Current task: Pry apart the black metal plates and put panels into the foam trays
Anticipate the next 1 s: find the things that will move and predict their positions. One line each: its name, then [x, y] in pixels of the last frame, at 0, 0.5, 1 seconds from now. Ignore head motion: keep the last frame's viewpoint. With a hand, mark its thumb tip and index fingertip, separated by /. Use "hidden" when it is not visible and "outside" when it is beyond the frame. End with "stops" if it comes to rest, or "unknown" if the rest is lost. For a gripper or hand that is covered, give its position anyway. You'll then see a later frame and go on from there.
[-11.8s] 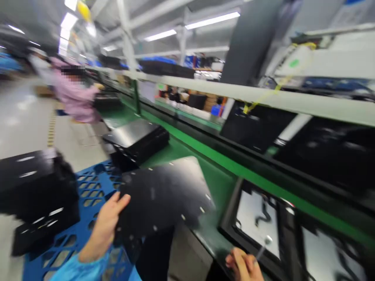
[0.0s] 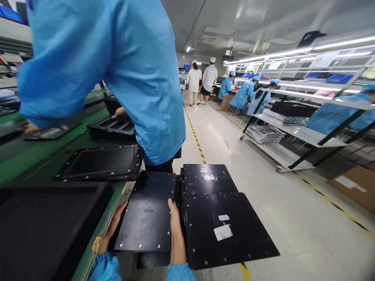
stack of black metal plates: [148, 211] [150, 209] [158, 198]
right hand: [171, 196]/[172, 198] [150, 256]/[145, 249] [166, 215]/[160, 212]

